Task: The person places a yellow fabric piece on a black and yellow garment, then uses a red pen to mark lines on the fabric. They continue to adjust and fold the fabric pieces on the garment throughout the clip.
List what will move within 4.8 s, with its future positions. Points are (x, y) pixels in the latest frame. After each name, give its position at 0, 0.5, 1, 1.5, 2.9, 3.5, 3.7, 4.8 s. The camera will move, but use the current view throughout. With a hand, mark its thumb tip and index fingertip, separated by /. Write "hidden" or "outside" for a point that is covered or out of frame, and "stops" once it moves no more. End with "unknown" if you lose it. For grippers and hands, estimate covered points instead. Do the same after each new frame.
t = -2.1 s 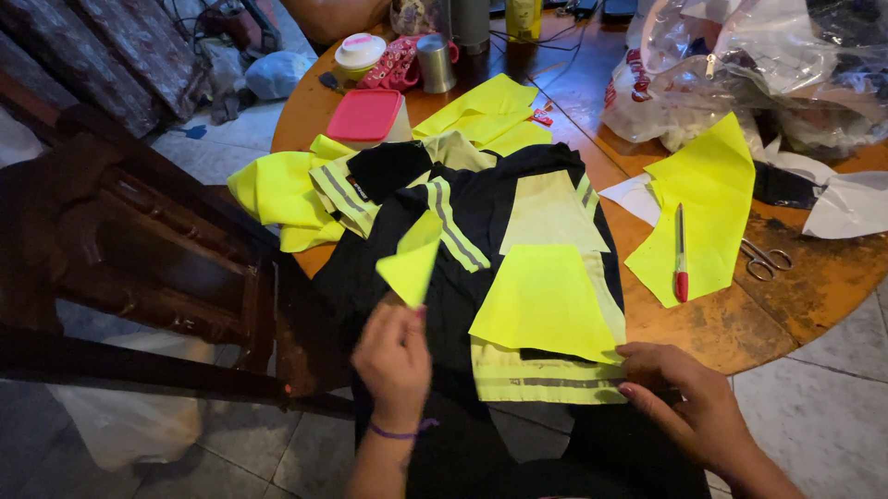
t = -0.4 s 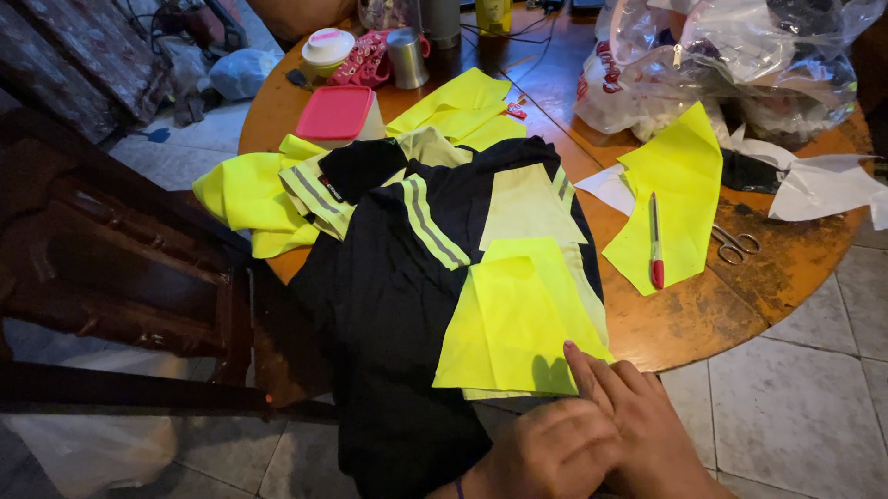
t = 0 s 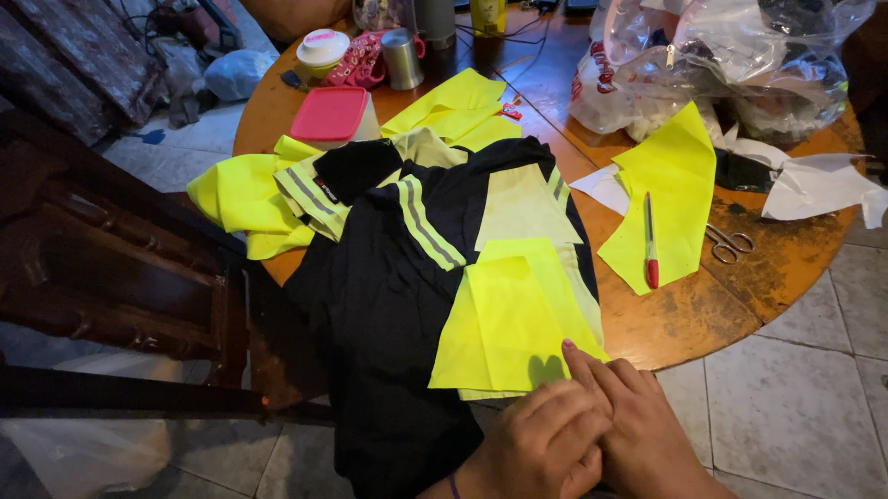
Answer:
left hand: (597, 438)/(603, 428) (593, 433)/(606, 416) (594, 432)/(600, 406) (596, 430)/(601, 403) (593, 423)/(598, 408) (592, 430)/(604, 429) (595, 430)/(597, 403) (545, 382)/(550, 360)
right hand: (574, 412)/(568, 353) (570, 414)/(562, 355) (573, 416)/(566, 353) (569, 421)/(559, 355) (571, 416)/(569, 344) (567, 418)/(569, 344) (565, 415)/(568, 345) (551, 391)/(547, 323)

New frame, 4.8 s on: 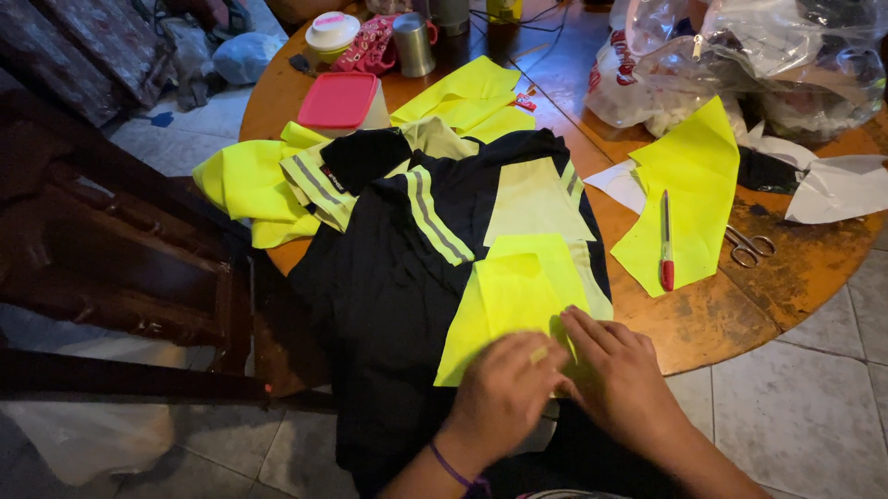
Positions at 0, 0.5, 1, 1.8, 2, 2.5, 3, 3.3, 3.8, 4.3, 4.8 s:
small creased yellow fabric piece: (497, 313) (498, 308) (498, 303) (503, 294) (475, 278) (511, 313) (511, 323) (514, 314) (497, 328) (454, 302) (440, 252)
trapezoid yellow fabric piece: (563, 283) (563, 283) (563, 283) (542, 300) (497, 266) (557, 311) (547, 318) (546, 316) (560, 330) (613, 322) (539, 291)
left hand: (561, 378)/(567, 355) (560, 414)/(551, 330) (544, 361)/(554, 351) (509, 353)/(530, 287) (470, 297)/(486, 287) (553, 372)/(594, 344) (565, 373)/(581, 355) (521, 346)/(549, 331) (531, 371)/(539, 375) (422, 322)/(435, 298) (416, 282)/(429, 263)
right hand: (563, 386)/(561, 317) (568, 347)/(554, 322) (554, 369)/(536, 330) (563, 341)/(560, 277) (568, 341)/(560, 291) (556, 418)/(548, 369) (572, 392)/(559, 379) (562, 363)/(571, 379) (584, 326)/(575, 326) (653, 286)/(656, 276) (580, 262)/(569, 262)

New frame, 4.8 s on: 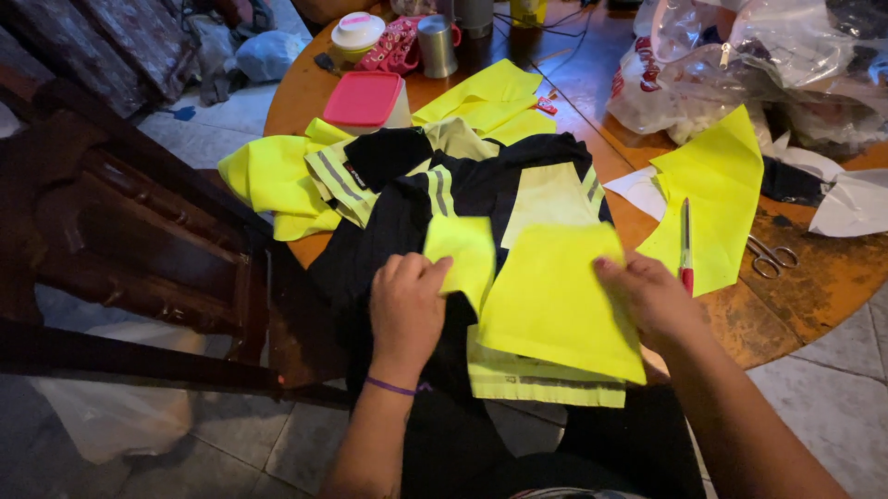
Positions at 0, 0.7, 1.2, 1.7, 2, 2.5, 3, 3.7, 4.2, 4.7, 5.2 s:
small creased yellow fabric piece: (461, 255) (432, 256) (424, 267) (419, 260) stops
trapezoid yellow fabric piece: (559, 298) (547, 309) (549, 307) (549, 204) (537, 206) (550, 204) stops
large curved yellow fabric piece: (708, 200) (708, 200) (708, 200) (708, 200) (708, 200) (708, 200) (708, 200) (700, 240) (541, 347) (507, 313) (530, 306)
red-capped pen: (685, 248) (685, 248) (685, 248) (685, 248) (685, 248) (688, 241) (787, 193) (788, 213) (789, 224) stops
left hand: (436, 284)/(449, 266) (452, 303)/(463, 286) (444, 318)/(446, 286) (448, 310)/(448, 291) (445, 308)/(448, 293) (447, 312)/(449, 289) (446, 311)/(448, 290) (530, 369)/(497, 280) (542, 345)/(537, 297) (462, 290)/(477, 266) (445, 290)/(468, 275)
right hand: (601, 271)/(589, 270) (584, 298)/(582, 275) (604, 293)/(592, 263) (599, 192)/(581, 165) (587, 213)/(571, 190) (677, 252)/(699, 233) (766, 215)/(791, 218) (741, 202)/(751, 181) (626, 389)/(612, 282) (593, 352)/(580, 337) (693, 283)/(682, 293)

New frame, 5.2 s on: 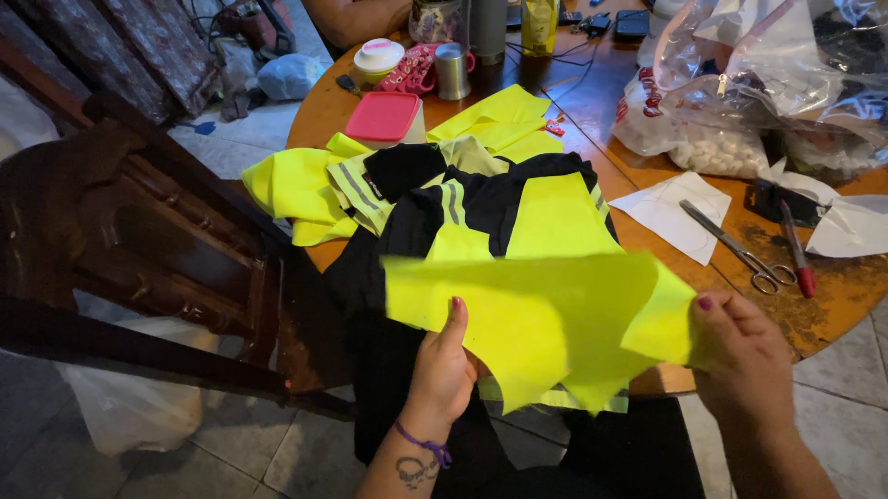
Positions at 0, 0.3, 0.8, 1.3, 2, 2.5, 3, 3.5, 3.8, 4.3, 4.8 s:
trapezoid yellow fabric piece: (559, 222) (559, 222) (559, 222) (556, 221) (595, 344) (601, 352) (594, 340) (606, 326) (626, 371) (583, 399) (557, 374)
large curved yellow fabric piece: (541, 322) (546, 351) (523, 330) (471, 295) (456, 295) (461, 294) (456, 294) (460, 293) (465, 283) (510, 308) (528, 279)
left hand: (459, 303)/(481, 290) (460, 327)/(473, 311) (447, 334)/(446, 338) (432, 331)/(446, 323) (483, 370)/(477, 378) (502, 403)/(509, 367) (532, 409)/(512, 349) (505, 362)/(513, 350) (494, 321)/(495, 316) (492, 314)/(517, 297) (491, 316)/(521, 299)
right hand: (699, 303)/(689, 313) (663, 291)/(653, 275) (624, 286)/(618, 266) (571, 275)/(565, 246) (670, 356)/(648, 354) (639, 433)/(610, 357) (557, 408)/(557, 350) (634, 364)/(624, 346) (663, 348)/(649, 349) (599, 346)/(578, 342) (595, 350)/(588, 313)

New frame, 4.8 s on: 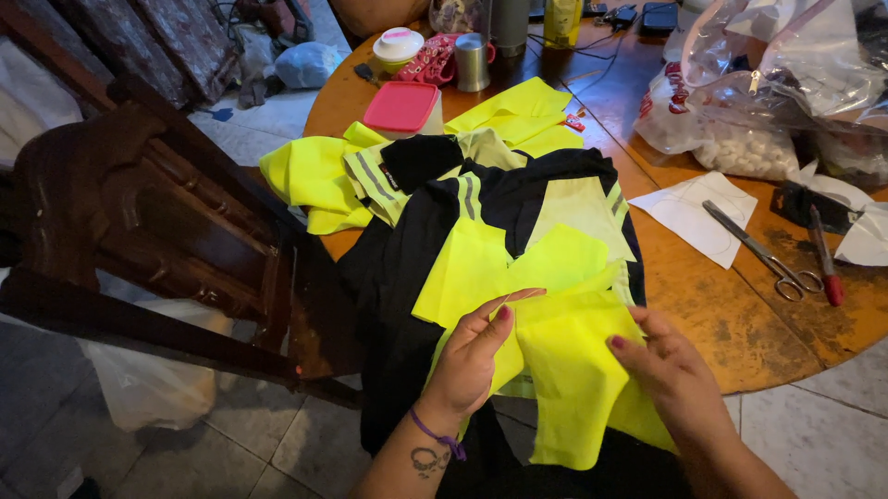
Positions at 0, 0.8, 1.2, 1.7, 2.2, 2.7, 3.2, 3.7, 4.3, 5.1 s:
trapezoid yellow fabric piece: (576, 366) (607, 414) (566, 434) (594, 363) (611, 264) (601, 289) (599, 296) (582, 305) (705, 94) (600, 215)
large curved yellow fabric piece: (548, 270) (539, 295) (537, 305) (566, 285) (543, 357) (545, 357) (549, 364) (560, 356) (577, 320) (591, 346)
left hand: (509, 306)/(540, 291) (502, 302)/(531, 290) (504, 311)/(535, 300) (526, 319)/(554, 310) (535, 321)/(549, 327) (537, 321)/(552, 325) (542, 332)/(540, 316) (552, 331)/(563, 297) (592, 168)/(581, 113) (562, 246)/(553, 211)
right hand: (613, 344)/(607, 308) (622, 382)/(592, 376) outside/(591, 475) (661, 357)/(633, 326) (653, 269)/(639, 291) (644, 262)/(642, 300) (625, 286)/(616, 295) (617, 327)/(601, 310) (683, 190)/(673, 161) (632, 182)/(648, 141)

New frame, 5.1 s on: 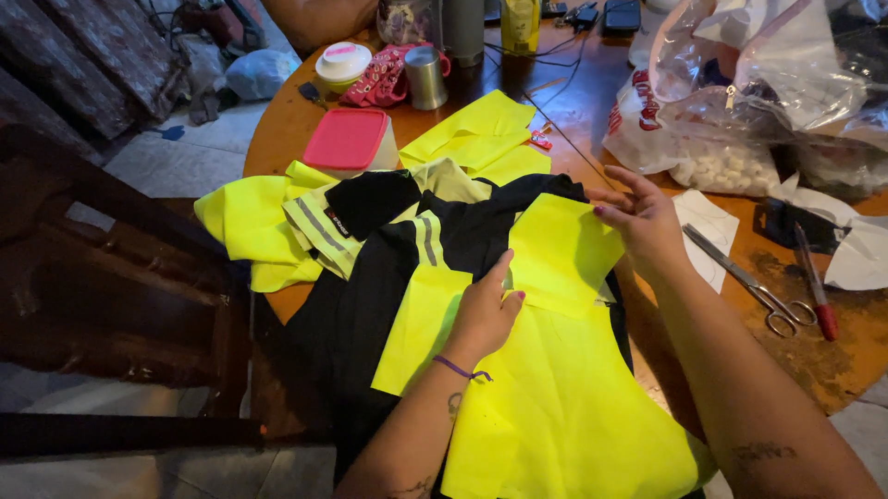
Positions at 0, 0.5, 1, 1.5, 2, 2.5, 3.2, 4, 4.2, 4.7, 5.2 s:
trapezoid yellow fabric piece: (562, 252) (548, 254) (553, 255) (554, 258) (552, 255) (552, 256) (552, 253) (550, 262) (550, 262) (547, 264) (541, 266)
large curved yellow fabric piece: (562, 402) (562, 413) (566, 423) (573, 423) (577, 418) (574, 423) (568, 421) (565, 429) (565, 427) (562, 423) (555, 429)
left hand: (522, 295)/(511, 253) (514, 299)/(494, 260) (517, 304)/(494, 266) (520, 309)/(489, 267) (510, 319)/(481, 276) (513, 327)/(498, 284) (505, 322)/(503, 302) (517, 338)/(521, 332) (511, 325)/(514, 317) (499, 319)/(494, 310) (494, 324)/(491, 298)
right hand: (593, 216)/(606, 170) (576, 218)/(578, 174) (602, 327)/(606, 316) (608, 308)/(611, 305) (578, 318)/(574, 297) (557, 325)/(549, 312) (571, 300)/(568, 290) (553, 333)/(554, 323) (559, 337)/(563, 323) (575, 320)/(588, 318) (587, 288)/(596, 276)

